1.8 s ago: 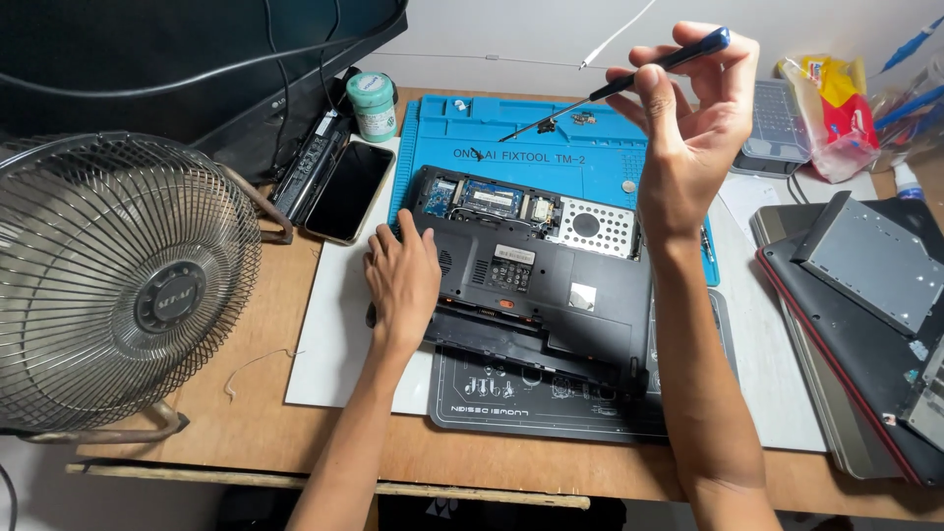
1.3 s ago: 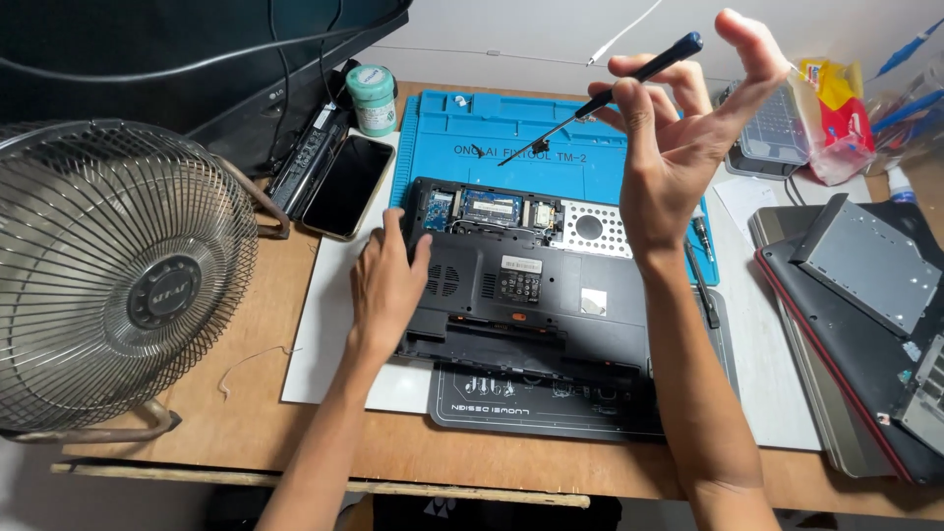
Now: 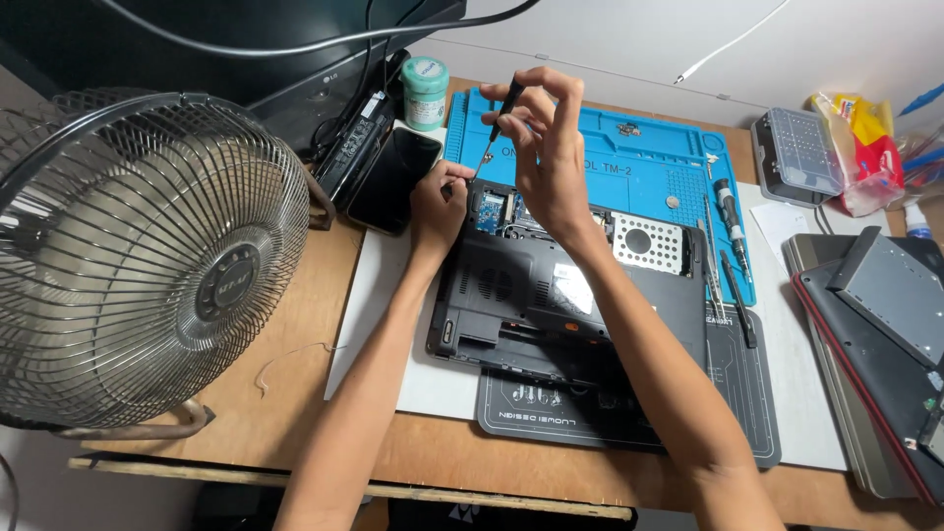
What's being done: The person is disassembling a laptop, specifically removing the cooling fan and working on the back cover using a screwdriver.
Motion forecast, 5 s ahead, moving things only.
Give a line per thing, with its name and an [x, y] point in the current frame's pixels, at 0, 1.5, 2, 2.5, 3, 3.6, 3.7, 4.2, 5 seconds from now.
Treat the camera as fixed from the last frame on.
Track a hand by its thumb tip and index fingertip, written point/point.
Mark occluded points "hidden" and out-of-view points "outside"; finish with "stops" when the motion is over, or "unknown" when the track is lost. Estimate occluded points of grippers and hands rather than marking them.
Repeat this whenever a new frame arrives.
dark blue-handled precision screwdriver: [497, 127] [495, 131] [498, 132] [492, 130] [490, 130] [505, 133] [521, 136] [540, 155] [541, 155]
left hand: [455, 184]/[472, 176] [460, 182]/[474, 180] [463, 183]/[476, 179] [468, 185]/[477, 182] [480, 176]/[477, 154] [484, 176]/[481, 162] [482, 178]/[480, 164] stops
right hand: [507, 113]/[524, 89] [485, 102]/[516, 82] [492, 105]/[518, 87] [492, 105]/[512, 83] [482, 112]/[505, 82] [503, 120]/[545, 75] [527, 119]/[549, 100] [564, 137]/[585, 131] [560, 138]/[581, 137]

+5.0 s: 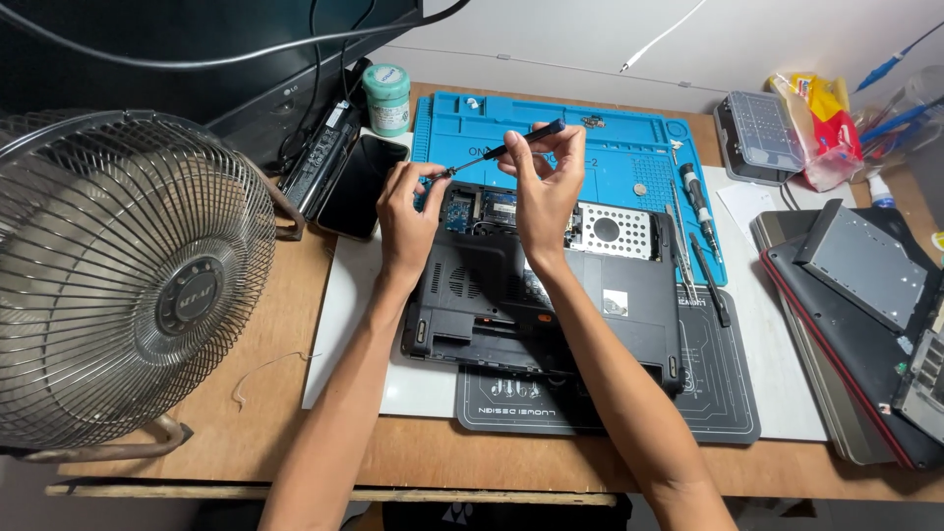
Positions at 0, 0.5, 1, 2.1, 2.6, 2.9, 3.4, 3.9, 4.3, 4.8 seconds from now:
dark blue-handled precision screwdriver: [497, 150] [496, 153] [497, 153] [496, 151] [495, 154] [495, 153] [506, 148] [515, 135] [508, 137] [466, 164]
left hand: [446, 175]/[442, 172] [449, 178]/[444, 183] [447, 175]/[445, 171] [454, 180]/[444, 180] [455, 178]/[445, 182] [455, 182]/[445, 185] [450, 180]/[444, 183] [433, 175]/[436, 171] [435, 169]/[439, 165] [392, 158]/[426, 152]
right hand: [513, 132]/[535, 130] [512, 133]/[534, 131] [514, 133]/[535, 131] [512, 133]/[531, 128] [512, 133]/[530, 130] [513, 133]/[531, 130] [528, 127]/[546, 124] [539, 120]/[557, 106] [524, 123]/[567, 94] [474, 157]/[489, 127]

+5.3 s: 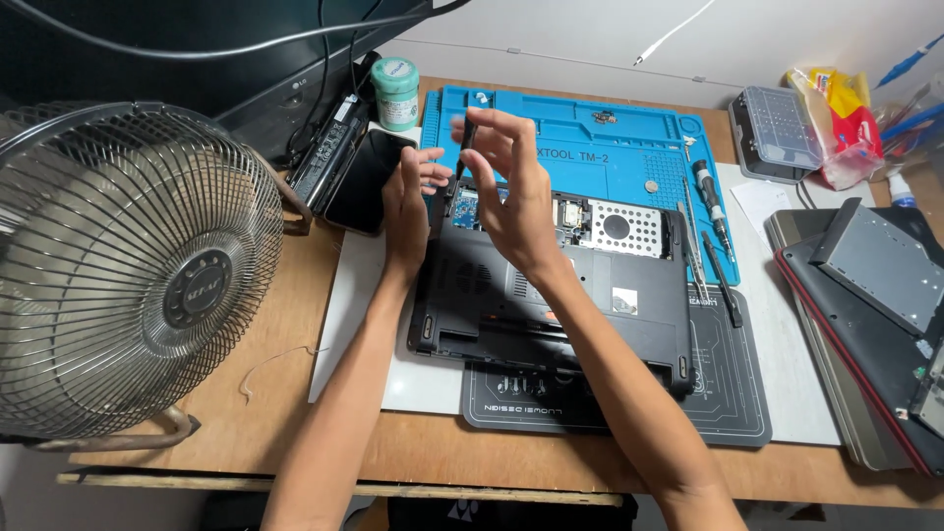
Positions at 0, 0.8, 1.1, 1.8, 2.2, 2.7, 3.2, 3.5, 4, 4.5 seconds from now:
dark blue-handled precision screwdriver: [462, 162] [464, 161] [461, 160] [463, 161] [460, 160] [465, 158] [495, 140] [488, 141] [464, 157] [455, 158]
left hand: [404, 149]/[444, 152] [414, 152]/[455, 161] [417, 153]/[457, 161] [433, 158]/[461, 166] [436, 159]/[463, 166] [436, 160]/[465, 171] [449, 171]/[458, 165] [468, 179]/[467, 167] [462, 170]/[447, 166] [453, 174]/[446, 170]
right hand: [462, 152]/[472, 113] [465, 145]/[477, 112] [459, 145]/[475, 115] [455, 146]/[479, 116] [459, 142]/[472, 114] [461, 139]/[481, 103] [504, 116]/[545, 81] [493, 125]/[524, 98] [465, 149]/[482, 134] [450, 161]/[459, 149]

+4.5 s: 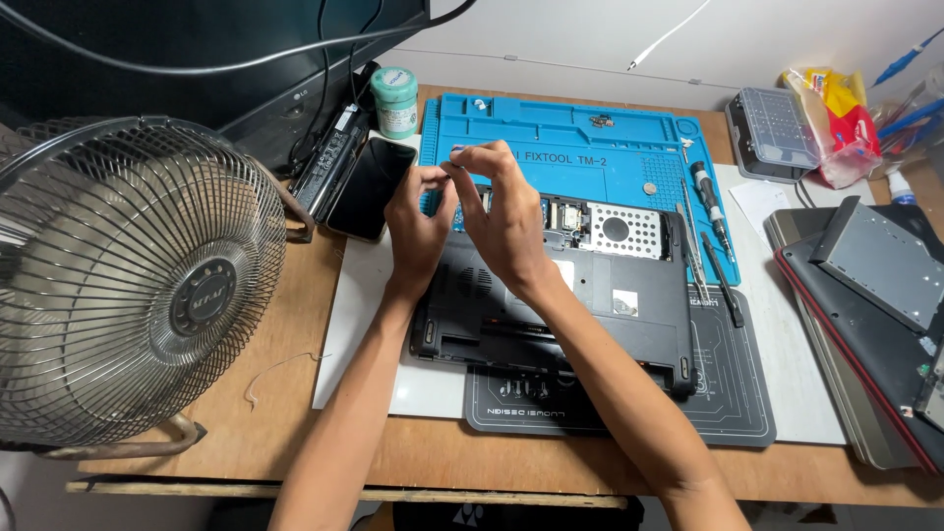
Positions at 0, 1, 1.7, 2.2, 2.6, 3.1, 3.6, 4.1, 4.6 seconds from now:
dark blue-handled precision screwdriver: [453, 165] [455, 165] [507, 131] [508, 130] [514, 132] [513, 130] [716, 210] [811, 227] [781, 223]
left hand: [453, 181]/[445, 177] [445, 174]/[449, 177] [448, 177]/[446, 176] [449, 178]/[448, 183] [452, 182]/[455, 183] [456, 182]/[458, 185] [611, 262]/[605, 255] [669, 254]/[695, 255] [670, 255]/[683, 256]
right hand: [449, 168]/[457, 156] [455, 164]/[461, 150] [530, 116]/[576, 92] [533, 114]/[574, 89] [532, 111]/[585, 83] [526, 117]/[574, 81] [714, 200]/[791, 175] [825, 211]/[887, 196] [777, 202]/[851, 188]

